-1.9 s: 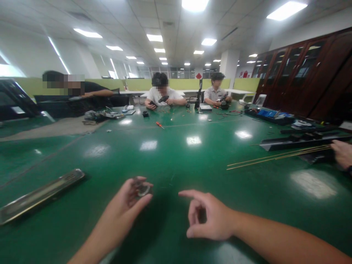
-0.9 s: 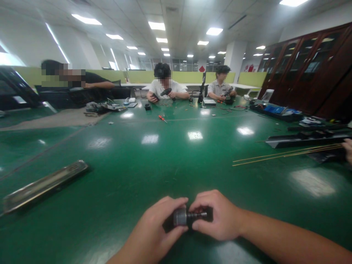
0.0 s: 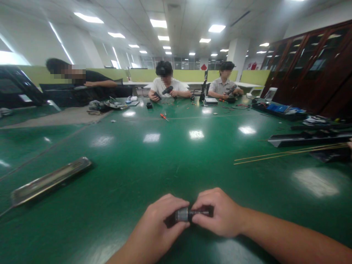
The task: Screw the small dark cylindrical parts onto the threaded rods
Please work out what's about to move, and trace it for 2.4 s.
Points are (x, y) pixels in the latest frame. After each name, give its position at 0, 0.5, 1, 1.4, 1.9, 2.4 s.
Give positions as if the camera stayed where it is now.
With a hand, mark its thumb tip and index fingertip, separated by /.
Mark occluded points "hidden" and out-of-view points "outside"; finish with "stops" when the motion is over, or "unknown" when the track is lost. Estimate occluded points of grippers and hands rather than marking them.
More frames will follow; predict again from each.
small gray motor with threaded rod and dark sleeve: (187, 214) (187, 214) (185, 213) (183, 211) (183, 210) (181, 208)
left hand: (186, 220)/(192, 212) (187, 219)/(193, 211) (183, 218)/(190, 208) (182, 216)/(187, 205) (181, 214)/(187, 204) (179, 213)/(185, 203)
right hand: (193, 221)/(192, 220) (193, 221)/(193, 220) (195, 218)/(195, 217) (196, 215)/(196, 214) (195, 213)/(197, 212) (196, 212)/(198, 211)

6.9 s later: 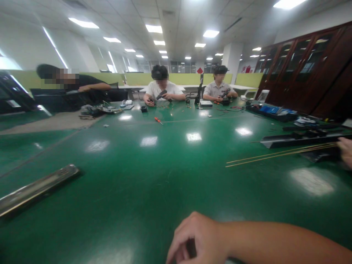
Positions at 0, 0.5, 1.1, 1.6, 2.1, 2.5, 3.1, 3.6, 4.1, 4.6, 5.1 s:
small gray motor with threaded rod and dark sleeve: hidden hidden (151, 194) (172, 224) (174, 227) (174, 231) (173, 229) (172, 228) (171, 228) (169, 225) (167, 224)
right hand: outside outside (179, 232)/(175, 214) (183, 232)/(178, 213) (181, 238)/(180, 231) (179, 240)/(181, 236) (179, 238)/(182, 234) (179, 236)/(183, 234) (179, 236)/(184, 234) (180, 232)/(184, 230) (181, 231)/(186, 229)

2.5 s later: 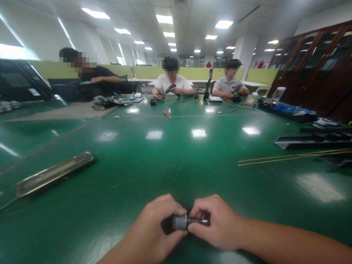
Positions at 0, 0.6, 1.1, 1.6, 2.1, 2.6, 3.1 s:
small gray motor with threaded rod and dark sleeve: (185, 222) (184, 220) (183, 220) (182, 219) (181, 216) stops
left hand: (181, 228)/(184, 222) (180, 226)/(183, 219) (180, 224)/(184, 219) (179, 223)/(183, 217) (177, 219)/(182, 214) (177, 218)/(181, 212) (176, 217)/(180, 210)
right hand: (190, 232)/(192, 228) (190, 229)/(193, 227) (190, 228)/(194, 226) (190, 227)/(195, 226) (191, 224)/(196, 223) (192, 223)/(197, 222) (194, 220)/(199, 221)

